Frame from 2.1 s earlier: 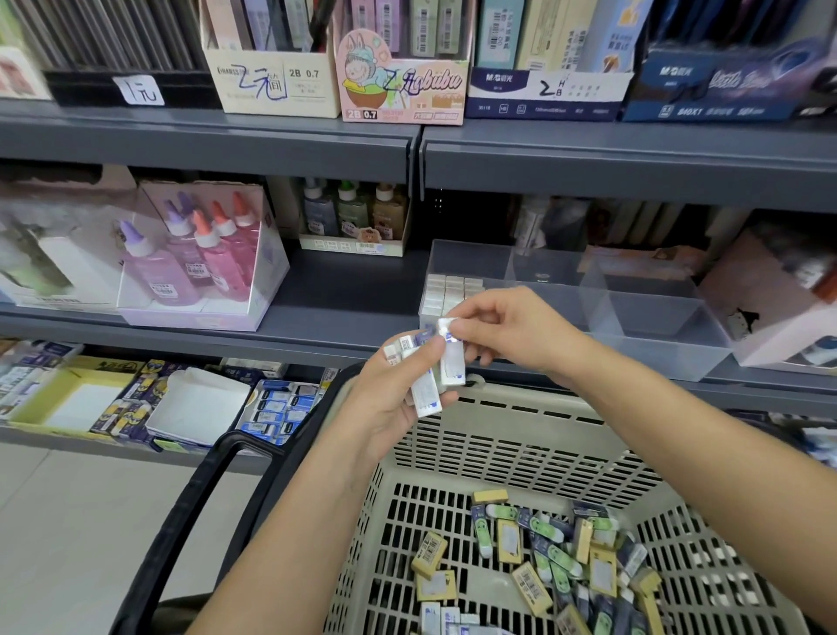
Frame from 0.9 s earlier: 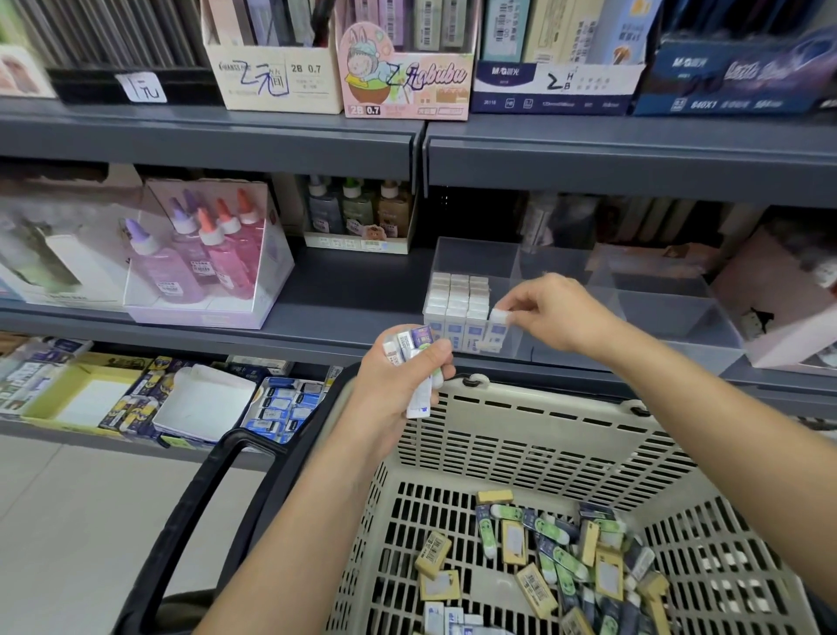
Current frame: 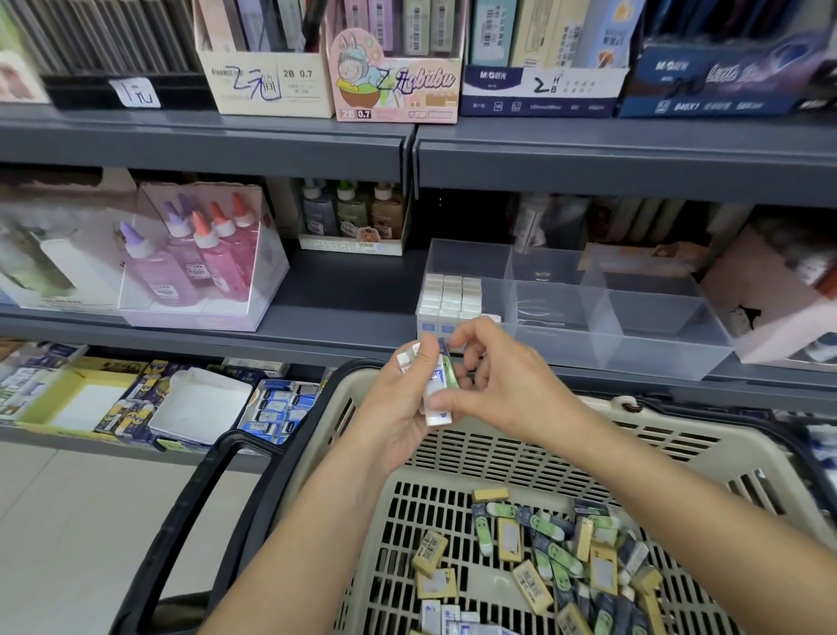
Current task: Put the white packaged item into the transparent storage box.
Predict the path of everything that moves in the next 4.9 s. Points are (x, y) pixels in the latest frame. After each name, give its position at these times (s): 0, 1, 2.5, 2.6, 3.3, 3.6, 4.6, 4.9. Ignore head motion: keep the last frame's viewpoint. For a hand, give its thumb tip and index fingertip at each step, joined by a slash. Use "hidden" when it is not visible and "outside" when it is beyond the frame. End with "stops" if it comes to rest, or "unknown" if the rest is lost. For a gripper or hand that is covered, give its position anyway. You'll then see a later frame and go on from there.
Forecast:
green and dark eraser: (449, 369) (537, 318) hidden (520, 340) stops
white eraser with blue label: (435, 397) (468, 405) (478, 358) (496, 319) (489, 310) stops
white eraser with blue label: hidden hidden hidden hidden (450, 354) (454, 350) (499, 336) (515, 276)
bunch of white erasers: (416, 361) (454, 383) (430, 365) (431, 363) (432, 352) stops
left hand: (436, 333)/(459, 346) (477, 395)/(483, 379) (470, 362)/(459, 358) (453, 354)/(455, 353) (459, 345)/(459, 336) (451, 344)/(451, 334) (464, 348)/(459, 340) (461, 357)/(461, 351)
right hand: (420, 405)/(445, 351) (538, 315)/(539, 317) (494, 328)/(489, 335) (509, 300)/(511, 301) (494, 305)/(490, 305) (499, 301)/(487, 301) (495, 335)/(489, 321) (517, 272)/(515, 264)

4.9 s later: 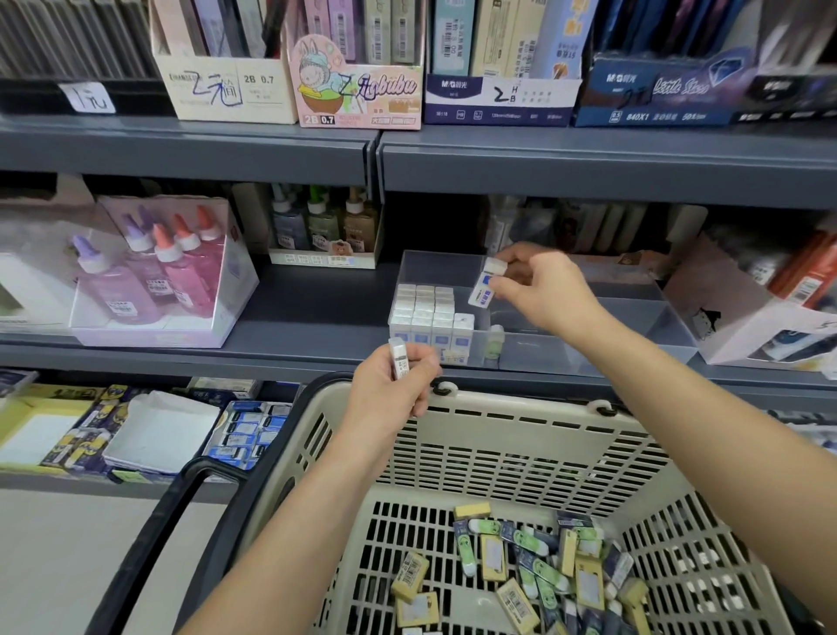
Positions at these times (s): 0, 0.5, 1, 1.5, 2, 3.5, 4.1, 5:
white eraser with blue label: (487, 283) (464, 310) (464, 314) (463, 313) stops
bunch of white erasers: (399, 357) (399, 359) (399, 360) (398, 360) (399, 357) (407, 377) hidden hidden
left hand: (434, 364)/(434, 358) (431, 361)/(433, 357) (431, 360)/(434, 358) (430, 360)/(432, 357) (429, 363)/(435, 356) (425, 364)/(436, 355) (456, 489)/(458, 492) (435, 582)/(426, 583)
right hand: (488, 279)/(486, 271) (462, 306)/(462, 306) (459, 308)/(462, 309) (462, 300)/(455, 309) (466, 297)/(457, 299) (470, 295)/(460, 299) (504, 507)/(501, 516) outside/(427, 614)

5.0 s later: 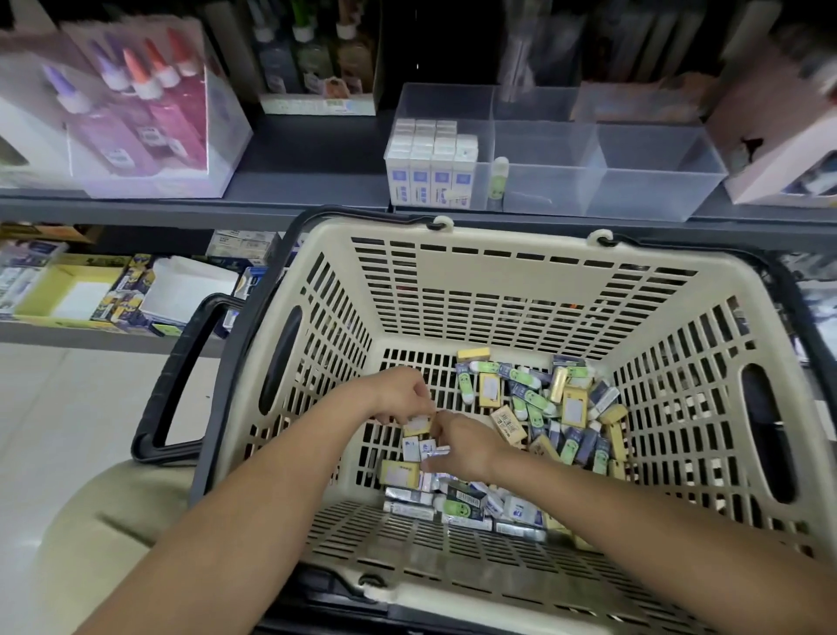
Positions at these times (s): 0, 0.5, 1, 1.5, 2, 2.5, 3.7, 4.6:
bunch of white and blue erasers: (432, 452) (426, 456) (426, 460) (418, 455) (427, 459) (459, 381) (439, 314) (412, 148)
white eraser with blue label: hidden hidden hidden hidden hidden hidden (435, 300) (422, 165)
left hand: (435, 402)/(429, 406) (429, 387)/(426, 391) (429, 389)/(426, 392) (428, 389)/(424, 392) (427, 390)/(423, 393) (430, 338)/(429, 364) (427, 290)/(441, 301) (410, 154)/(417, 178)
right hand: (422, 464)/(430, 431) (427, 464)/(413, 437) (411, 465)/(416, 443) (406, 464)/(408, 438) (410, 464)/(422, 446) (456, 351)/(455, 362) (447, 347)/(453, 326) (503, 156)/(503, 144)

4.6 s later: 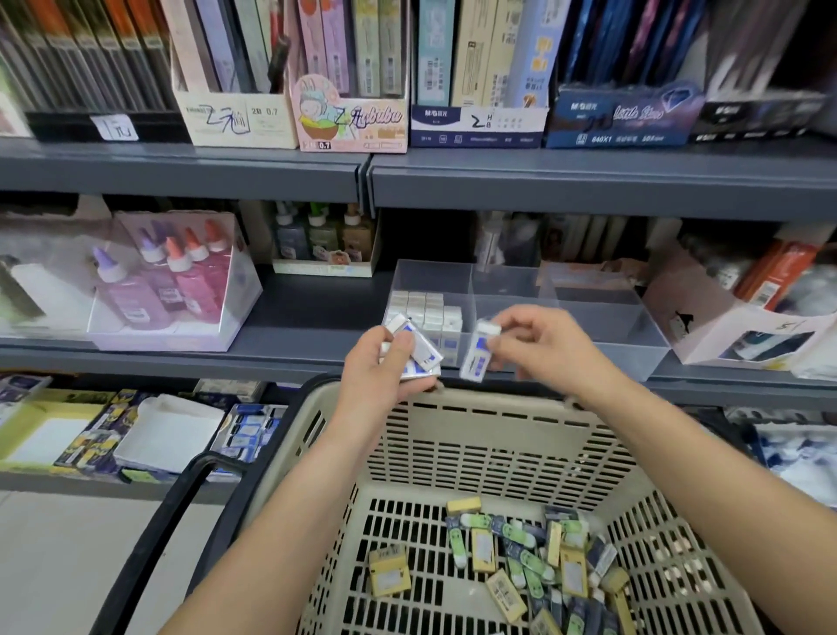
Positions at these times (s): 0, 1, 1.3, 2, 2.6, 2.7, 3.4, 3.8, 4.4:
white eraser with blue label: (479, 351) (452, 313) (452, 312) (453, 312) (453, 312) (453, 312) hidden hidden hidden
white eraser with blue label: (416, 342) (422, 349) (432, 336) (470, 286) (453, 287) (453, 291) hidden hidden (450, 298)
white eraser with blue label: hidden hidden hidden hidden hidden hidden (415, 340) (415, 337) (474, 301)
left hand: (406, 333)/(412, 351) (413, 337)/(414, 355) (426, 343)/(427, 344) (408, 340)/(411, 334) (407, 342)/(409, 336) (407, 342)/(408, 335) (410, 340)/(408, 330) (415, 340)/(416, 338) (407, 354)/(397, 334)
right hand: (485, 336)/(485, 329) (441, 292)/(444, 305) (427, 314)/(425, 314) (464, 265)/(478, 265) (443, 278)/(452, 275) (446, 280)/(451, 279) (415, 317)/(412, 317) (414, 350)/(395, 329) (461, 300)/(472, 284)

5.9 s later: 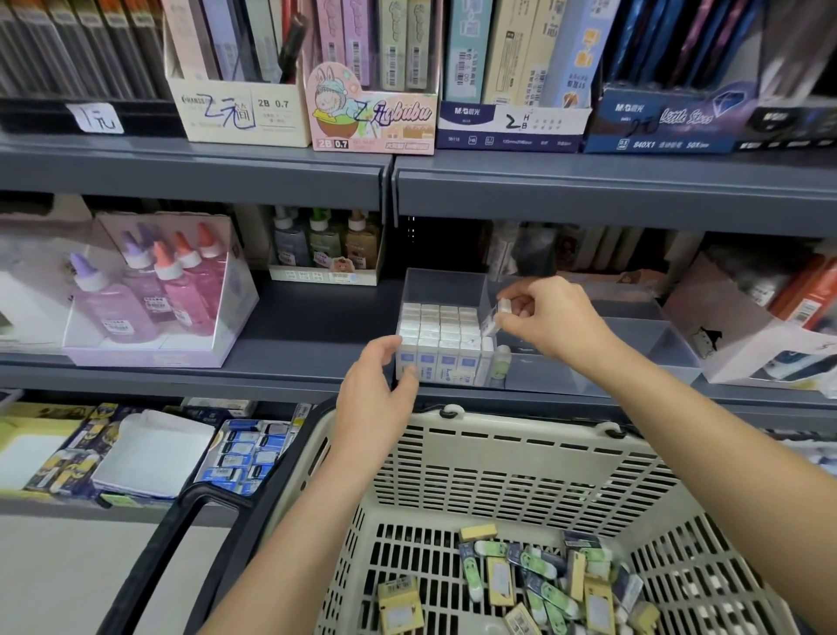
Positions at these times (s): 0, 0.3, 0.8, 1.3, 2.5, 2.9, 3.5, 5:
white eraser with blue label: (497, 318) (485, 355) stops
handful of white and blue erasers: hidden hidden hidden outside (402, 611) (412, 602) (418, 601) (466, 564)
left hand: (409, 364)/(396, 333) (409, 364)/(400, 336) (446, 396)/(454, 390) (430, 617)/(422, 603) (409, 628)/(411, 619) (417, 610)/(421, 614) (424, 607)/(430, 615) (486, 548)/(485, 551)
right hand: (498, 310)/(495, 299) (482, 325)/(484, 325) (535, 395)/(518, 379) outside outside outside outside (497, 565)/(500, 581)

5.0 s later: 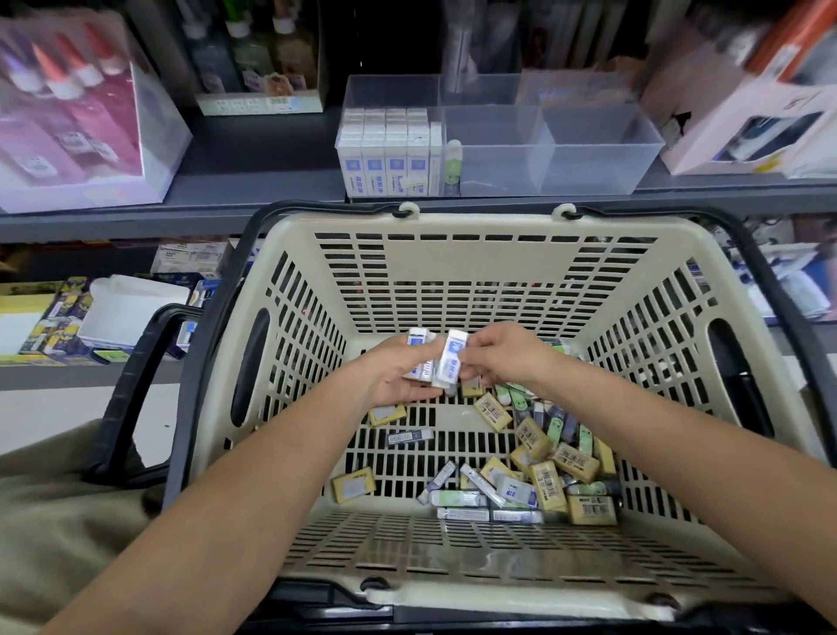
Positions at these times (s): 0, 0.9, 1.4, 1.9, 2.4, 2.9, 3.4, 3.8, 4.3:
handful of white and blue erasers: (429, 356) (437, 375) (435, 367) (431, 326) (390, 226) (378, 135) (337, 132) (338, 136) (340, 139)
white eraser with blue label: (517, 491) (517, 491) (519, 492) (477, 344) (448, 239) (424, 132) (443, 54) (446, 72) (437, 96)
left hand: (448, 346)/(449, 350) (456, 371)/(453, 360) (456, 379)/(450, 358) (457, 330)/(449, 317) (423, 222)/(413, 213) (413, 141)/(397, 121) (369, 135)/(345, 117) (371, 137)/(345, 119) (372, 139)/(347, 124)
right hand: (457, 356)/(459, 365) (460, 383)/(460, 379) (505, 481)/(508, 463) (482, 329)/(470, 330) (453, 243)/(440, 233) (434, 140)/(433, 123) (455, 58)/(450, 39) (457, 78)/(453, 64) (443, 98)/(437, 84)

